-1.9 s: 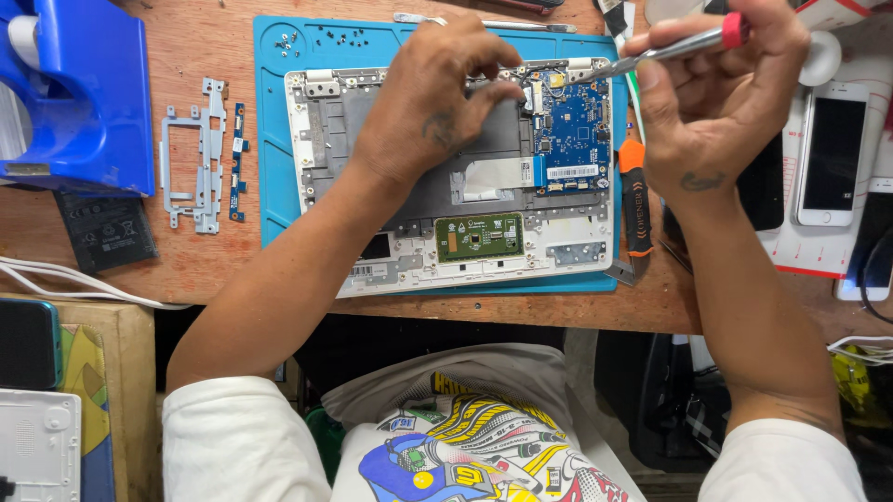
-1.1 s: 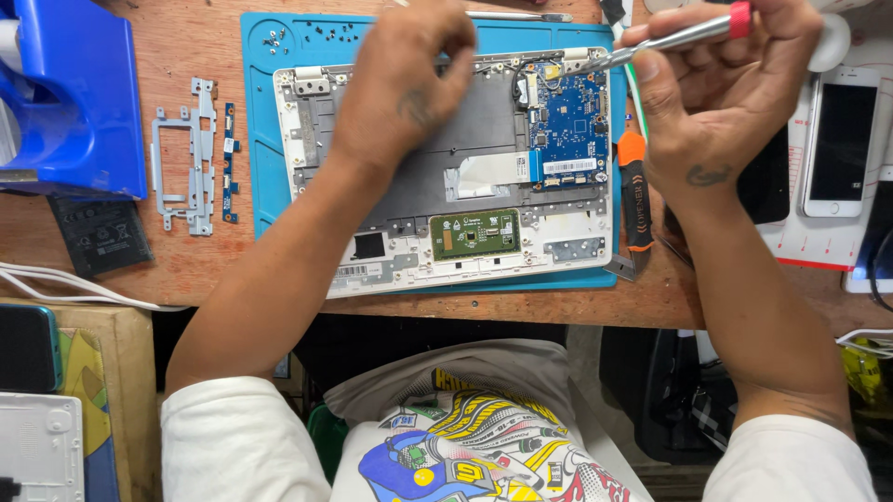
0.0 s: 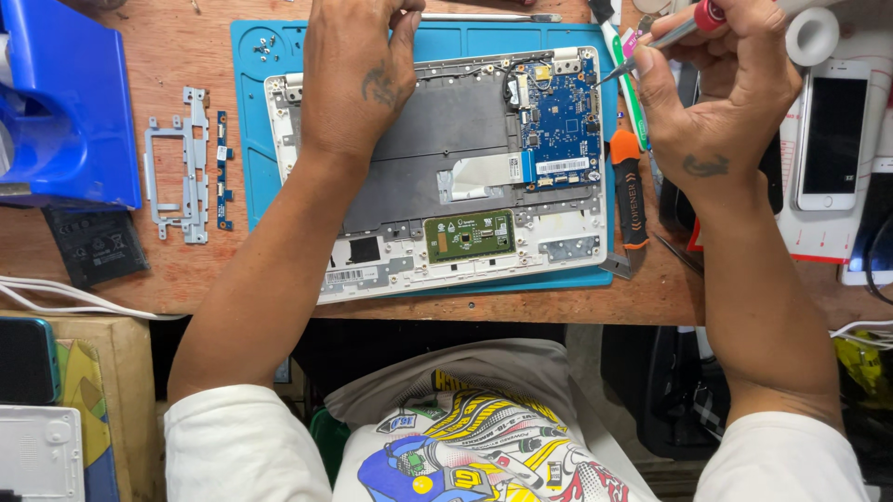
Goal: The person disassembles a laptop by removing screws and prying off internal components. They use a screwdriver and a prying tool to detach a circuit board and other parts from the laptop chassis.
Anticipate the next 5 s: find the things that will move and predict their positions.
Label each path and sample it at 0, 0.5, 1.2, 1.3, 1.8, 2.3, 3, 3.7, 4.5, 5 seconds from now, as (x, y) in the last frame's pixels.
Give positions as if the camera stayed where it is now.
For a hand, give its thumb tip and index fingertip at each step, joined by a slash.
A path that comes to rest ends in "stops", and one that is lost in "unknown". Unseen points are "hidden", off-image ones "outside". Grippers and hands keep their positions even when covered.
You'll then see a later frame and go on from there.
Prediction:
silver precision screwdriver with red cap: (661, 43) (649, 66) (645, 71) (648, 74) (655, 92) (648, 91) (637, 88) (638, 81) (655, 74) (633, 83)
left hand: (408, 18)/(410, 8) (419, 15)/(416, 14) (420, 17)/(418, 13) (420, 17)/(419, 14) (422, 16)/(419, 14) (426, 16)/(424, 12) (509, 83)/(510, 72) (501, 76)/(503, 69) (478, 54)/(476, 45) (538, 125)/(524, 124)
right hand: (646, 54)/(692, 9) (637, 65)/(678, 18) (631, 64)/(678, 17) (626, 72)/(681, 22) (630, 100)/(695, 50) (615, 100)/(672, 39) (610, 96)/(650, 43) (628, 87)/(661, 23) (648, 70)/(696, 22) (634, 80)/(695, 39)

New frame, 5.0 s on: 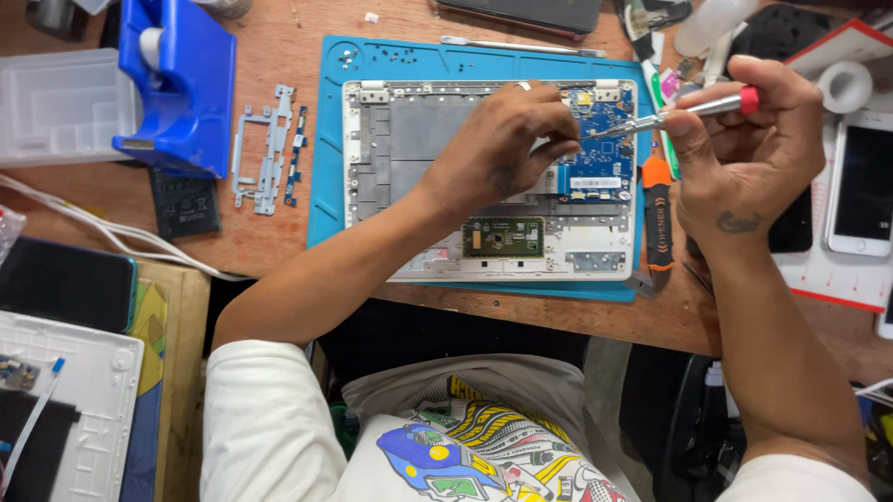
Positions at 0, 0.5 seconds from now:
left hand: (580, 149)/(567, 147) (407, 17)/(405, 10)

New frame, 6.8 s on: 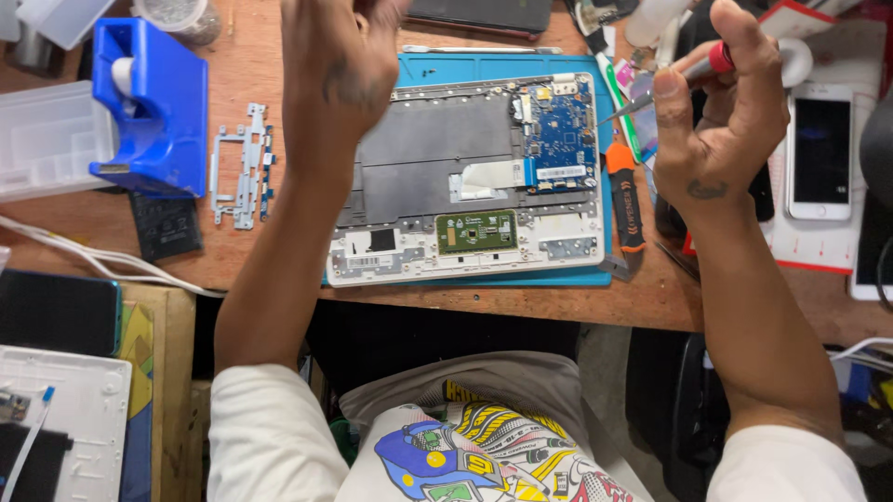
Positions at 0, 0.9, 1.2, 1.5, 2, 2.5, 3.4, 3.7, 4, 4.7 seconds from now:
silver precision screwdriver with red cap: (667, 89) (621, 137) (623, 135) (639, 160) (635, 167) (639, 146) (650, 156) (654, 152) (666, 154) (682, 146)
right hand: (661, 81)/(716, 20) (601, 126)/(614, 94) (601, 124)/(618, 98) (600, 160)/(654, 135) (609, 185)/(657, 144) (611, 154)/(651, 116) (627, 162)/(665, 107) (625, 152)/(673, 100) (639, 150)/(699, 104) (653, 150)/(728, 103)

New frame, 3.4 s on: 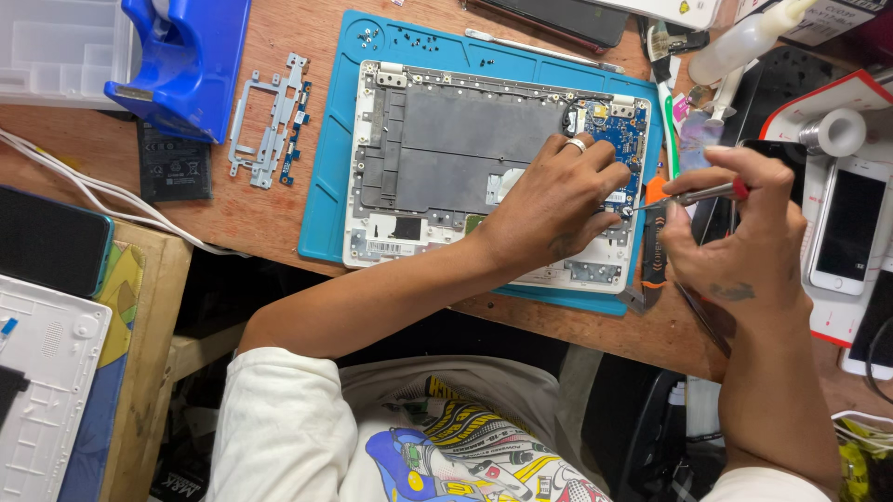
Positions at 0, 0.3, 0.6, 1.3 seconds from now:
silver precision screwdriver with red cap: (692, 197) (697, 194) (708, 198) (726, 193)
left hand: (617, 223)/(619, 183) (612, 225)/(612, 188) (609, 225)/(609, 191) (559, 120)/(557, 128)
right hand: (665, 197)/(721, 152) (665, 187)/(731, 147) (679, 188)/(756, 156) (694, 191)/(784, 161)

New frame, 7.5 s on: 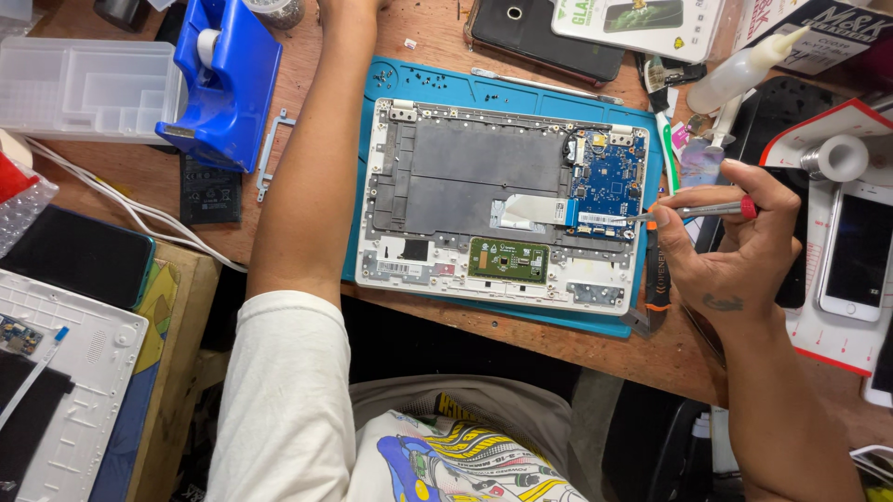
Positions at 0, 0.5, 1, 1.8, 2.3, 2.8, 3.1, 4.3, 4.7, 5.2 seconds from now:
silver precision screwdriver with red cap: (688, 212) (688, 213) (686, 215) (682, 211) (725, 202) (727, 205) (724, 204) (714, 200) (708, 202) (706, 202)
right hand: (663, 207)/(728, 175) (663, 207)/(728, 174) (659, 207)/(727, 174) (657, 205)/(723, 175) (689, 210)/(808, 171) (694, 208)/(812, 171) (689, 203)/(805, 167) (673, 211)/(775, 161) (668, 201)/(766, 157) (669, 202)/(766, 156)

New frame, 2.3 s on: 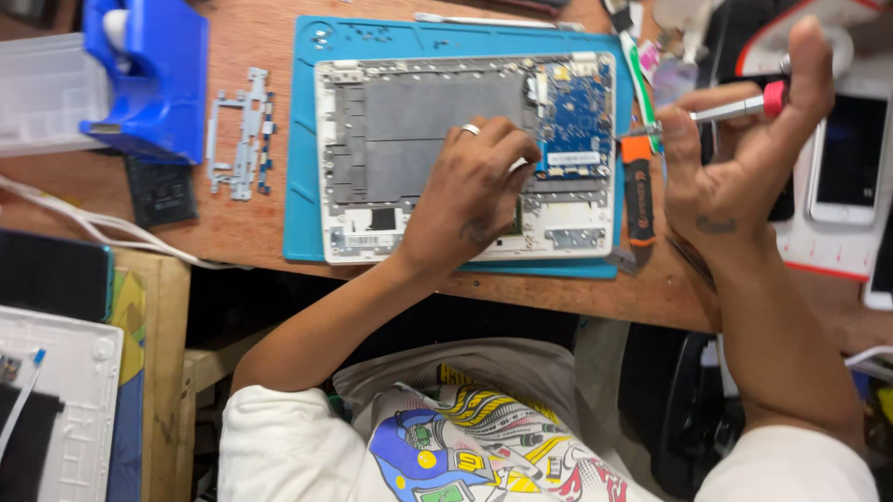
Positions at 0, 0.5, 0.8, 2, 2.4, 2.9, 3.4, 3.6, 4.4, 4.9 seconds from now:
silver precision screwdriver with red cap: (700, 117) (703, 120) (699, 119) (688, 117) (682, 120) (680, 120) (679, 122) (677, 126) stops
left hand: (529, 173)/(534, 161) (549, 191)/(545, 127) (551, 185)/(540, 122) (531, 108)/(526, 75) (529, 108)/(523, 83) (525, 113)/(526, 87) (524, 112)/(525, 84) (528, 113)/(524, 83) (538, 122)/(527, 80) (529, 113)/(525, 80)
right hand: (664, 133)/(785, 67) (669, 129)/(789, 66) (663, 124)/(780, 62) (648, 137)/(748, 62) (641, 126)/(738, 58) (642, 127)/(738, 57) (641, 129)/(735, 61) (635, 130)/(732, 64) (631, 127)/(718, 63) (631, 130)/(716, 62)

